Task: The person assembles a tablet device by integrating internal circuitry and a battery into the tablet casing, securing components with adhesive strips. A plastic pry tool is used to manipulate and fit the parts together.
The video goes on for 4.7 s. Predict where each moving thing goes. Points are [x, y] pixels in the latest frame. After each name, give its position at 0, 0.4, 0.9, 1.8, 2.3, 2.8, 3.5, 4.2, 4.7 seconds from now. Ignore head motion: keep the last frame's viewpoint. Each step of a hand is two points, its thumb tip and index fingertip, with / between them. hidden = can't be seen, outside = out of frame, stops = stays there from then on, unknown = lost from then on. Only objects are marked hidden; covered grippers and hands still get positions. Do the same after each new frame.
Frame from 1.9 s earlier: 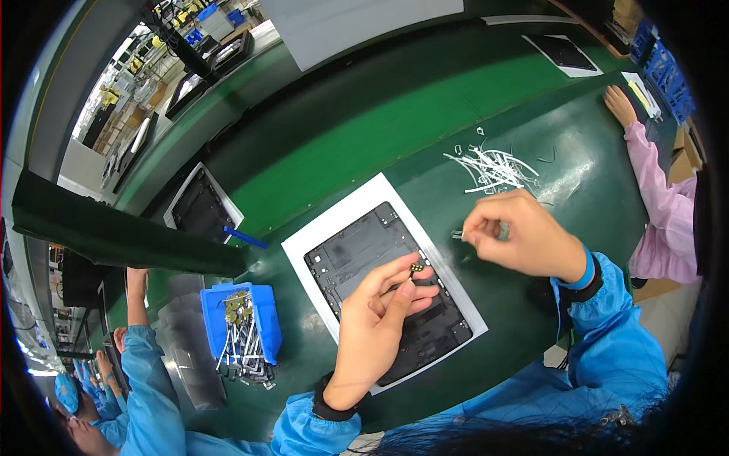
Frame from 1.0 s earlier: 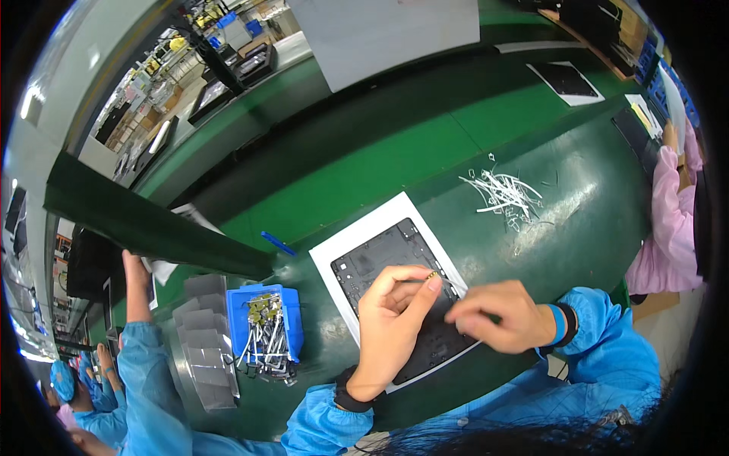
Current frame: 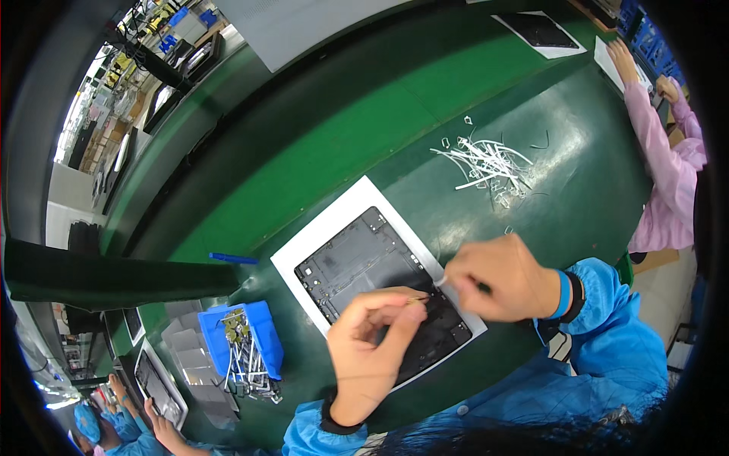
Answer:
flex cable with small yellow circuit board: [419, 300] [389, 332] [378, 283] [357, 298] [365, 286] [367, 284] [371, 295] stops
thin white adhesive backing strip: [441, 278] [464, 216] hidden hidden hidden hidden hidden hidden hidden
left hand: [413, 312]/[403, 298] [378, 341]/[378, 332] [407, 338]/[384, 307] [429, 347]/[393, 314] [423, 348]/[371, 310] [425, 354]/[369, 298] [432, 352]/[383, 306] [420, 338]/[383, 315] [421, 338]/[377, 312]
right hand: [460, 275]/[455, 270] [523, 200]/[512, 171] [380, 286]/[393, 285] [349, 293]/[372, 276] [388, 270]/[408, 262] [392, 266]/[412, 260] [390, 275]/[402, 267] [401, 276]/[406, 265] [400, 278]/[405, 265]

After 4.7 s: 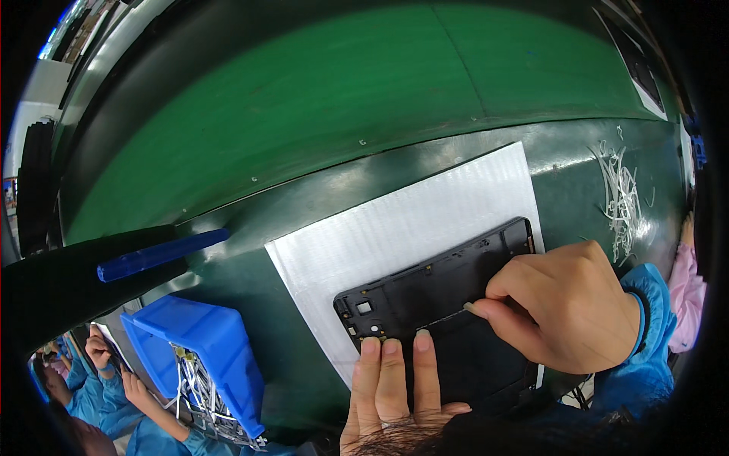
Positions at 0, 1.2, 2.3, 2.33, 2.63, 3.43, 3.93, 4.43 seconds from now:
flex cable with small yellow circuit board: [431, 323] [435, 322] [437, 318] [435, 319] [442, 320] [442, 319] [446, 317] [443, 326]
left hand: [474, 386]/[424, 339] [462, 388]/[413, 344] [456, 376]/[412, 331] [455, 376]/[412, 332] [455, 370]/[418, 323] [444, 371]/[408, 315] [443, 387]/[406, 320] [446, 389]/[401, 327]
right hand: [487, 309]/[507, 300] [493, 310]/[511, 301] [495, 308]/[516, 298] [499, 309]/[518, 300] [507, 308]/[520, 304] [510, 306]/[524, 304] [516, 297]/[556, 299] [524, 275]/[567, 280]

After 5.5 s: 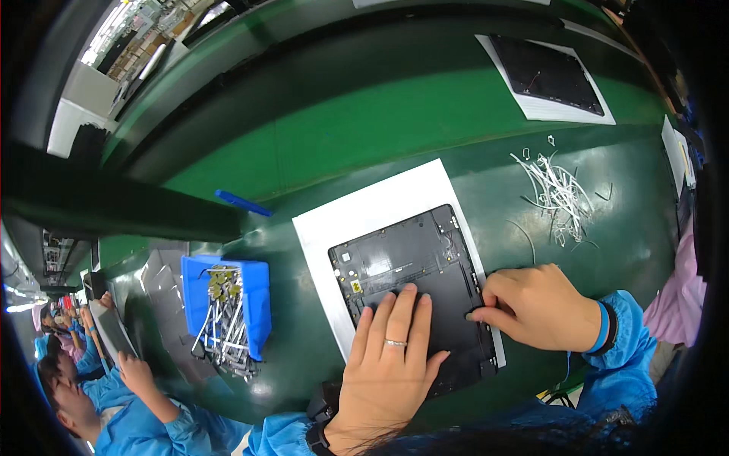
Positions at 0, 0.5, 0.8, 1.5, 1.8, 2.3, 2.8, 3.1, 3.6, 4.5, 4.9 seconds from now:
black tablet casing: [412, 299] [412, 299] [412, 299] [412, 299] [412, 299] [400, 292] [342, 96] [304, 100] stops
white foam sheet: [399, 280] [399, 280] [399, 280] [399, 280] [399, 280] [384, 271] [315, 90] [285, 103] stops
black tablet casing: [547, 75] [547, 75] [547, 75] [547, 75] [547, 75] [505, 74] [495, 73] [499, 64] [515, 170] [420, 292] [420, 299]
white foam sheet: [546, 80] [546, 80] [546, 80] [546, 80] [546, 80] [503, 81] [491, 79] [498, 72] [540, 107] [420, 281] [417, 288]
left hand: [441, 355]/[421, 305] [419, 374]/[423, 323] [446, 376]/[434, 325] [453, 386]/[462, 353] [395, 377]/[348, 364] [360, 353]/[341, 323] [311, 131]/[295, 127] [358, 139]/[285, 117] [398, 269]/[114, 88] [406, 345]/[382, 303] [407, 363]/[372, 309]
right hand: [478, 320]/[500, 308] [480, 333]/[499, 317] [483, 332]/[502, 316] [511, 312]/[521, 291] [564, 264]/[570, 248] [555, 100]/[570, 104] [547, 91]/[557, 90] [559, 73]/[564, 72] [637, 129]/[647, 84] [424, 162]/[413, 129] [247, 204]/[256, 184]

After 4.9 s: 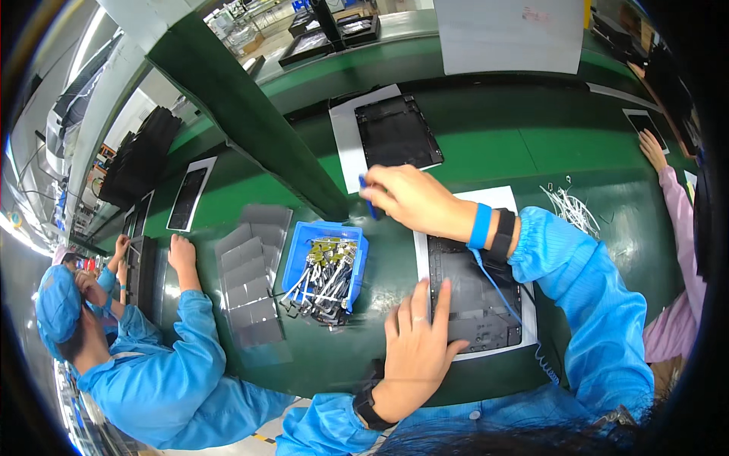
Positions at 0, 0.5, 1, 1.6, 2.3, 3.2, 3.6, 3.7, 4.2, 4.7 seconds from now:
flex cable with small yellow circuit board: hidden hidden hidden hidden [298, 252] [495, 262] [510, 267] [502, 268] [487, 241] [503, 254]
blue plastic pry tool: [368, 196] [442, 218] [454, 341] [398, 196] [391, 199] stops
left hand: [456, 340]/[439, 285] [446, 319]/[438, 266] [442, 316]/[441, 265] [337, 276]/[328, 270] [294, 251]/[289, 248] [490, 268]/[491, 258] [500, 251]/[502, 237] [497, 250]/[499, 237] [478, 236]/[473, 227] [499, 260]/[492, 251]
right hand: [363, 196]/[368, 185] [439, 224]/[441, 218] [459, 354]/[453, 343] [395, 214]/[401, 192] [455, 263]/[449, 245] [507, 278]/[497, 265] [519, 260]/[516, 247] [522, 258]/[518, 248] [580, 212]/[578, 206] [515, 275]/[517, 261]

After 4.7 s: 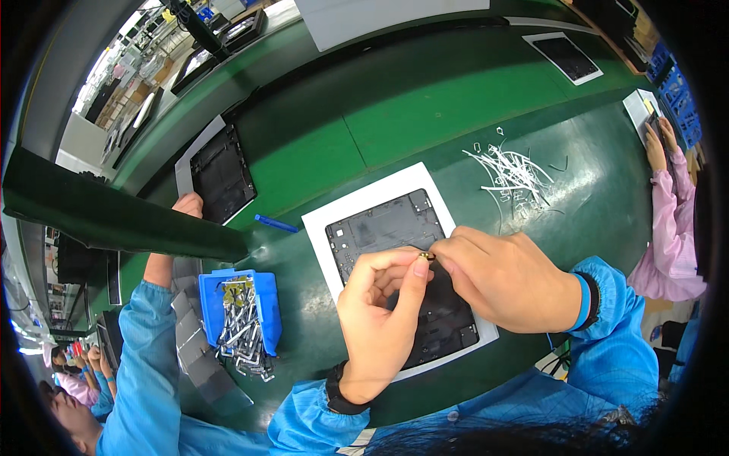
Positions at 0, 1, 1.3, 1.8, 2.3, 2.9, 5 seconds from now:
flex cable with small yellow circuit board: [426, 256] [382, 272] [335, 255] [337, 262] [356, 238] [362, 215] [378, 244]
left hand: [422, 267]/[410, 257] [385, 297]/[383, 272] [400, 313]/[378, 284] [400, 301]/[366, 260] [397, 304]/[364, 261] [366, 324]/[361, 283] [403, 344]/[386, 303]
right hand: [449, 277]/[447, 261] [414, 262]/[420, 265] [367, 243]/[384, 244] [371, 246]/[389, 243] [413, 237]/[432, 249] [429, 254]/[438, 250] [428, 253]/[436, 247]

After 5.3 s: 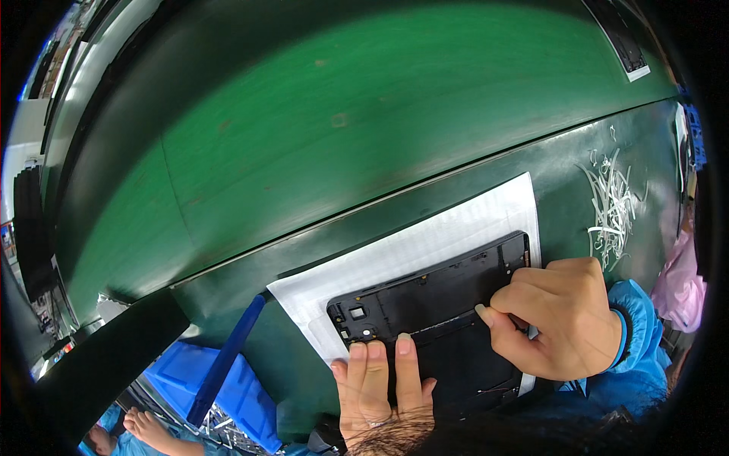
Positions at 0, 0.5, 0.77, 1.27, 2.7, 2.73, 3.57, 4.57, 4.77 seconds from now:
black tablet casing: [436, 331] [436, 331] [436, 331] [436, 331] [436, 331] [436, 331] [415, 322] [307, 44] [287, 51]
white foam sheet: [419, 308] [419, 308] [419, 308] [419, 308] [419, 308] [419, 308] [395, 297] [293, 45] [281, 52]
flex cable with small yellow circuit board: [433, 326] [435, 324] [433, 327] [437, 320] [445, 340] [466, 349] hidden hidden hidden
left hand: [422, 379]/[408, 347] [427, 378]/[411, 344] [422, 378]/[409, 346] [431, 369]/[412, 335] [403, 358]/[388, 323] [404, 357]/[389, 322] [348, 399]/[306, 330] [239, 97]/[187, 92] [253, 116]/[194, 122]
right hand: [493, 317]/[513, 316] [492, 319]/[512, 318] [494, 317]/[514, 317] [495, 314]/[514, 313] [497, 307]/[535, 297] [497, 306]/[535, 295] unknown

